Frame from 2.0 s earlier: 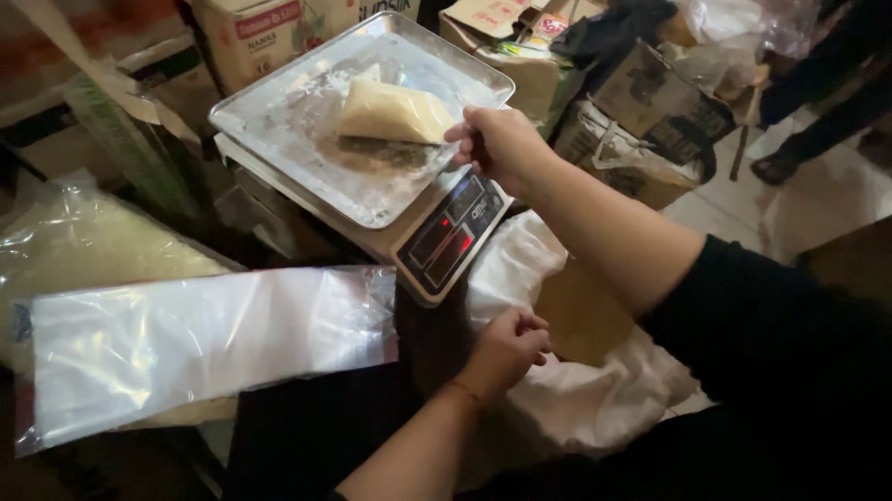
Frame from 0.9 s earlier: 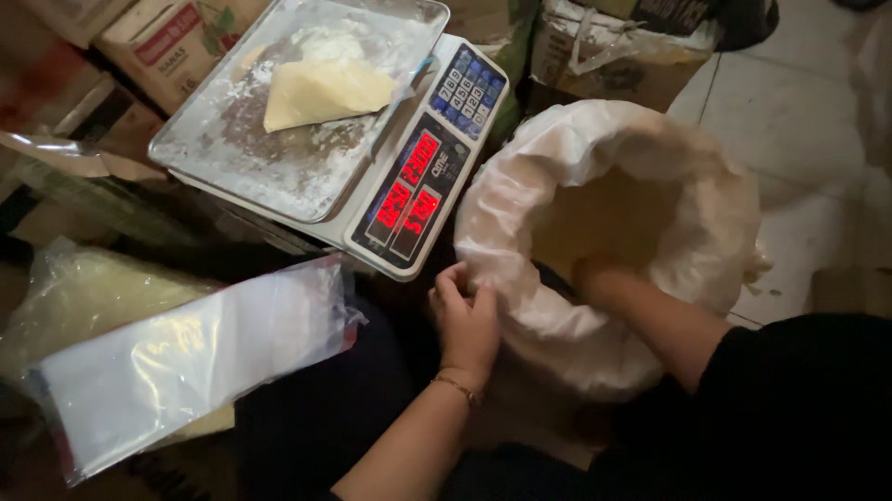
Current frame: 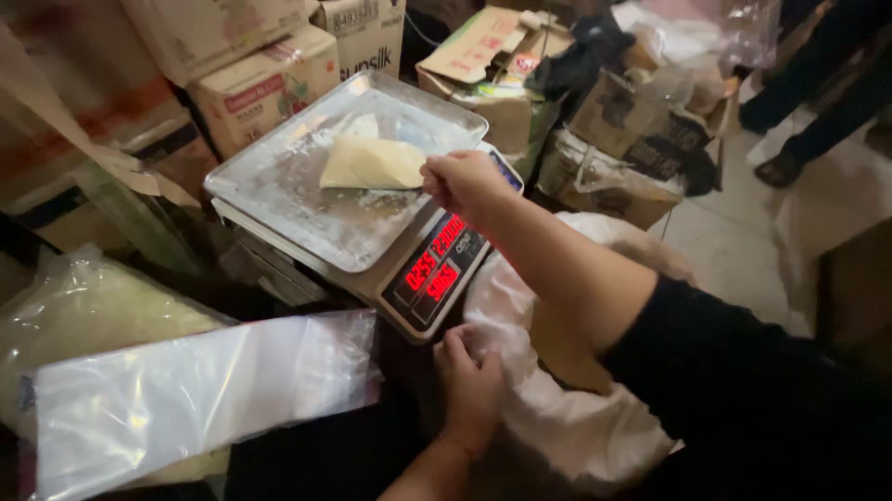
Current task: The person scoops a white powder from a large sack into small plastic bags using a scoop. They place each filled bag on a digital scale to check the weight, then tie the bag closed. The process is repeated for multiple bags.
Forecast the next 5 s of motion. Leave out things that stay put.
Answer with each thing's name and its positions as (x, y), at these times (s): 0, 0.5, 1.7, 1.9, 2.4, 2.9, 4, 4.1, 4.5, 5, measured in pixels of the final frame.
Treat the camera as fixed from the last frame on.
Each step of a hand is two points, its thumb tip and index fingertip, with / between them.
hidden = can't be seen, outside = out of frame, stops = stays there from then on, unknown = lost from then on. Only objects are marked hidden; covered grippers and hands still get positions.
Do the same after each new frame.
small clear plastic bag of pale powder: (374, 163) (540, 258) (623, 426) (625, 431) (637, 481) (630, 451) hidden hidden hidden (626, 398)
left hand: (492, 348)/(470, 327) (524, 299)/(509, 261) (648, 401)/(626, 378) (654, 385)/(650, 374) (669, 461)/(676, 403) (669, 405)/(662, 412) (642, 369)/(650, 366) (635, 369)/(637, 367) (667, 394)/(665, 405) (665, 380)/(667, 331)
right hand: (422, 155)/(418, 166) (554, 171)/(558, 188) (684, 389)/(674, 388) (668, 384)/(660, 380) (640, 427)/(647, 422) (699, 379)/(694, 383) (582, 369)/(586, 354) (582, 369)/(580, 361) (582, 363)/(581, 358) (649, 344)/(626, 347)

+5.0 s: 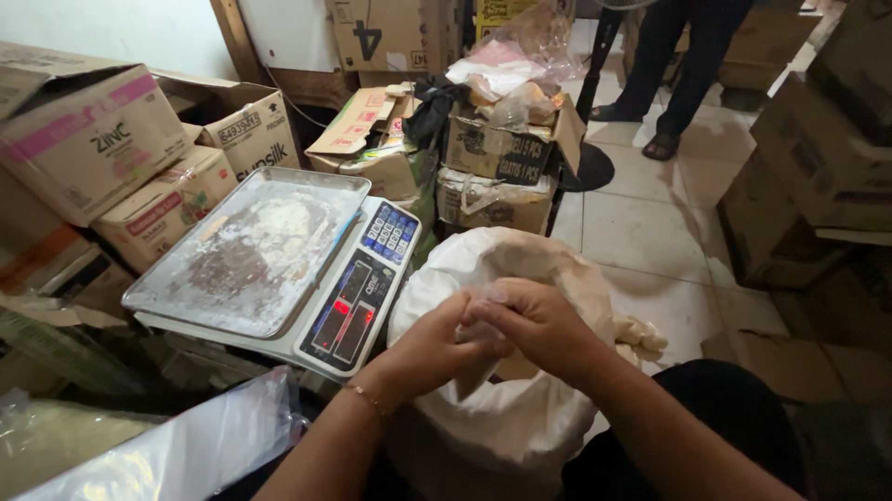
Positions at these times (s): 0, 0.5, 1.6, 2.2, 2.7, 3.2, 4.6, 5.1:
small clear plastic bag of pale powder: (478, 359) (480, 373) (607, 212) (469, 363) (368, 301) (233, 279) stops
left hand: (496, 333)/(494, 298) (503, 321)/(504, 341) (512, 227)/(519, 222) (461, 299)/(467, 308) (338, 256)/(343, 252) (205, 233)/(209, 228) (198, 240)/(188, 227) (202, 245)/(227, 251)
right hand: (479, 310)/(471, 321) (519, 284)/(521, 302) (518, 281)/(513, 298) (496, 309)/(500, 306) (345, 242)/(358, 241) (207, 233)/(209, 220) (211, 247)/(226, 240) (218, 234)/(237, 227)

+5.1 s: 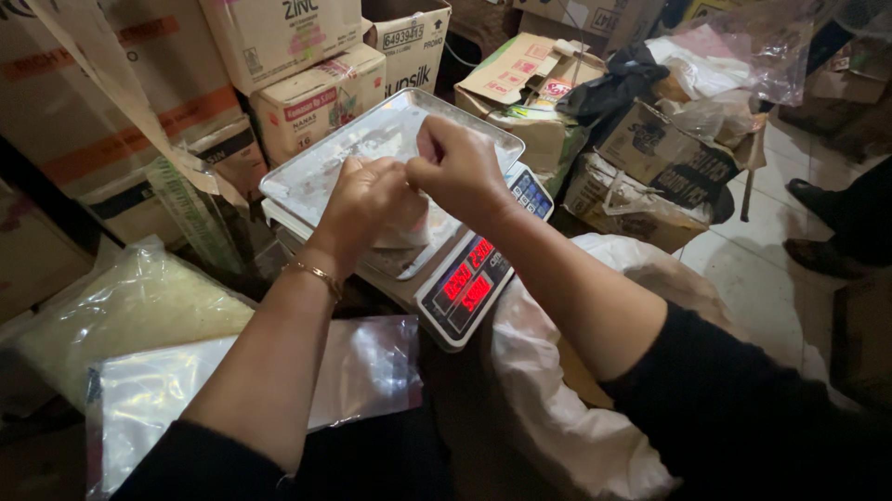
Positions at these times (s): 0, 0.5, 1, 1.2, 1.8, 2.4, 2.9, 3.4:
small clear plastic bag of pale powder: (406, 216) (411, 223) (564, 230) (670, 280) (756, 401) (808, 403) (742, 411) hidden
left hand: (397, 169)/(411, 182) (404, 171)/(414, 182) (572, 161)/(575, 168) (691, 200)/(684, 214) (775, 343)/(761, 312) (617, 412)/(593, 381) (606, 404)/(585, 373) (618, 407)/(608, 375)
right hand: (414, 162)/(434, 162) (410, 146)/(410, 169) (588, 113)/(580, 143) (700, 157)/(700, 188) (798, 410)/(727, 366) (806, 402)/(798, 406) (760, 406)/(755, 396) (782, 357)/(787, 349)

